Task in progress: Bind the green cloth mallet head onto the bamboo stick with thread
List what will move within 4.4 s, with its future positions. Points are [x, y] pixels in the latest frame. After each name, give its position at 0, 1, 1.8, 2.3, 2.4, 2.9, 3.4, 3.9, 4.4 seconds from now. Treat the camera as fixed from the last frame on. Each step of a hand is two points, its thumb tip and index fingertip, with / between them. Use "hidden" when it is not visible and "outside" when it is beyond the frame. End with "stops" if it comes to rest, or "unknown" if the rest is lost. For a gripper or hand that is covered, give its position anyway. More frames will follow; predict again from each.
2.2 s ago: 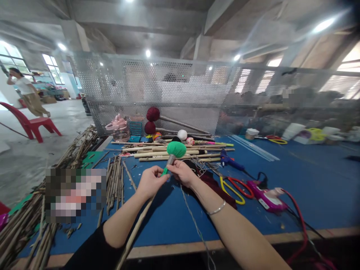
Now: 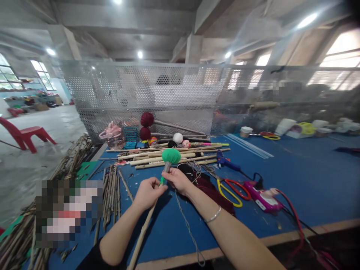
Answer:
bamboo stick with green mallet head: [152, 209] [155, 205] [153, 208] [151, 209] [154, 209] [150, 211] [152, 211] [150, 211] [147, 215]
gray thread: [184, 218] [183, 214] [183, 212] [180, 211] [180, 209] [179, 209] [178, 209] [177, 205] [177, 204]
left hand: [167, 186]/[160, 190] [164, 179]/[165, 186] [165, 180]/[167, 185] [164, 180]/[161, 188] [164, 179]/[163, 189] [163, 181]/[160, 183] [165, 178]/[165, 183] [165, 180]/[164, 183] [165, 182]/[161, 183]

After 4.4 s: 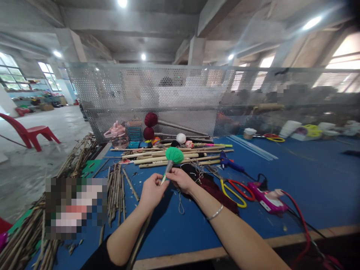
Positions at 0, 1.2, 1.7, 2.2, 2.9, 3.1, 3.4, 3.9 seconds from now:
gray thread: [181, 202] [174, 196] [173, 192] [170, 181] [169, 176] [169, 185] [175, 190] [174, 190]
left hand: [169, 180]/[165, 181] [169, 180]/[167, 179] [166, 178]/[165, 171] unknown

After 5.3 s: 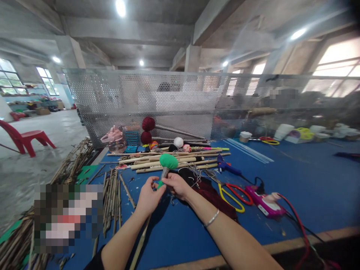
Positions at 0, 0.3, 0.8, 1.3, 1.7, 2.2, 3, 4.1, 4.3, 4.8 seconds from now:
bamboo stick with green mallet head: [150, 214] [147, 214] [148, 214] [154, 206] [153, 211] [149, 215] [150, 215] [150, 212] [150, 215] [148, 215]
gray thread: [173, 199] [170, 190] [173, 201] [173, 196] stops

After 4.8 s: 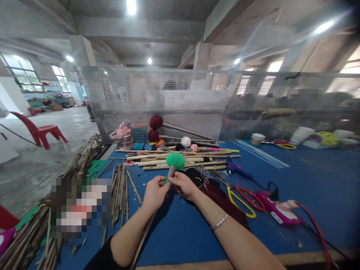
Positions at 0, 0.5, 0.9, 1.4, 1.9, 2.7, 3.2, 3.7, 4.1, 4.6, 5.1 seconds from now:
bamboo stick with green mallet head: [155, 212] [154, 216] [153, 218] [156, 209] [153, 210] [148, 214] [147, 216] [148, 217] [160, 219] [160, 211] [154, 216]
gray thread: [178, 195] [175, 193] [174, 192] [172, 179] [171, 179] [169, 178] [168, 175] [168, 178] [173, 177] stops
left hand: [170, 182]/[169, 182] [171, 182]/[170, 183] [169, 183]/[168, 186] [168, 182]/[168, 185] [159, 177]/[164, 182] [164, 179]/[163, 178] [161, 180]/[161, 179] [166, 179]/[165, 179] [171, 180]/[174, 186] [172, 183]/[167, 188] [171, 180]/[168, 185]
right hand: [168, 178]/[170, 179] [169, 179]/[170, 180] [168, 179]/[169, 180] [173, 182]/[172, 178] [129, 209]/[141, 209] [171, 179]/[173, 183] [173, 175]/[173, 176] [169, 177]/[171, 180] [172, 175]/[173, 178] [170, 175]/[172, 177] [169, 178]/[173, 180]

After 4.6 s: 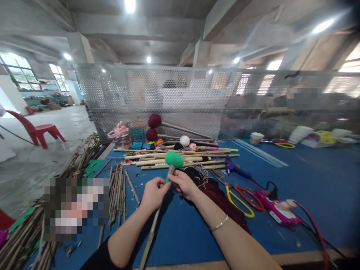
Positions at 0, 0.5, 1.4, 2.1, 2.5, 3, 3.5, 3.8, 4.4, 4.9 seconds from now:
bamboo stick with green mallet head: [157, 211] [151, 216] [151, 220] [150, 220] [154, 219] [153, 215] [145, 208] [145, 209] [149, 220] [153, 221]
gray thread: [170, 175] [170, 177] [169, 176] [170, 176] [169, 175] [168, 177] [165, 176] [165, 180] [168, 174] [168, 179]
left hand: [170, 182]/[166, 188] [169, 180]/[166, 185] [170, 183]/[165, 179] [171, 185]/[166, 183] [170, 179]/[169, 182] [168, 182]/[167, 177] [162, 176]/[159, 170] [162, 175]/[160, 169] [168, 180]/[165, 181] [167, 184]/[167, 177]
right hand: [168, 175]/[171, 177] [167, 177]/[171, 179] [168, 176]/[169, 177] [166, 177]/[170, 179] [168, 175]/[168, 176] [166, 177]/[168, 180] [168, 180]/[170, 183] [168, 181]/[169, 184] [167, 177]/[166, 176] [168, 184]/[166, 183]

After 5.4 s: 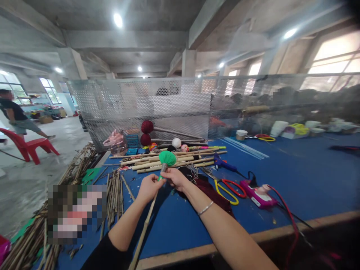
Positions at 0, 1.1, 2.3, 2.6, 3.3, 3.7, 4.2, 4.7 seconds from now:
left hand: [165, 179]/[159, 184] [163, 179]/[159, 186] [164, 183]/[161, 186] [163, 180]/[159, 187] [163, 182]/[162, 176] [162, 180]/[162, 175] [163, 181]/[161, 182] [164, 182]/[159, 179]

